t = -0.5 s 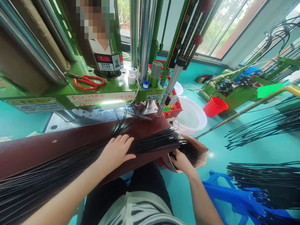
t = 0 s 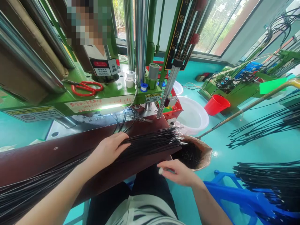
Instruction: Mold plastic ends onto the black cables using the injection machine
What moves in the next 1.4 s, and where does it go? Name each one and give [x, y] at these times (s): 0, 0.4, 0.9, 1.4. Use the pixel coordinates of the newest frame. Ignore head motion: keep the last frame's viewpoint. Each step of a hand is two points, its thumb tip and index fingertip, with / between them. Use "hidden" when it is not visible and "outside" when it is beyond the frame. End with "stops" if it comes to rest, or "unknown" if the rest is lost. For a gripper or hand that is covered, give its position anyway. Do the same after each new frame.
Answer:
bunch of black cables: [112, 150] [123, 148] [139, 137] [136, 133]
left hand: [129, 142]/[128, 142] [132, 150]/[130, 150] [157, 136]/[152, 140] [154, 130]/[146, 134]
right hand: [163, 173]/[156, 168] [167, 127]/[163, 120] [163, 129]/[161, 125] [169, 133]/[157, 129]

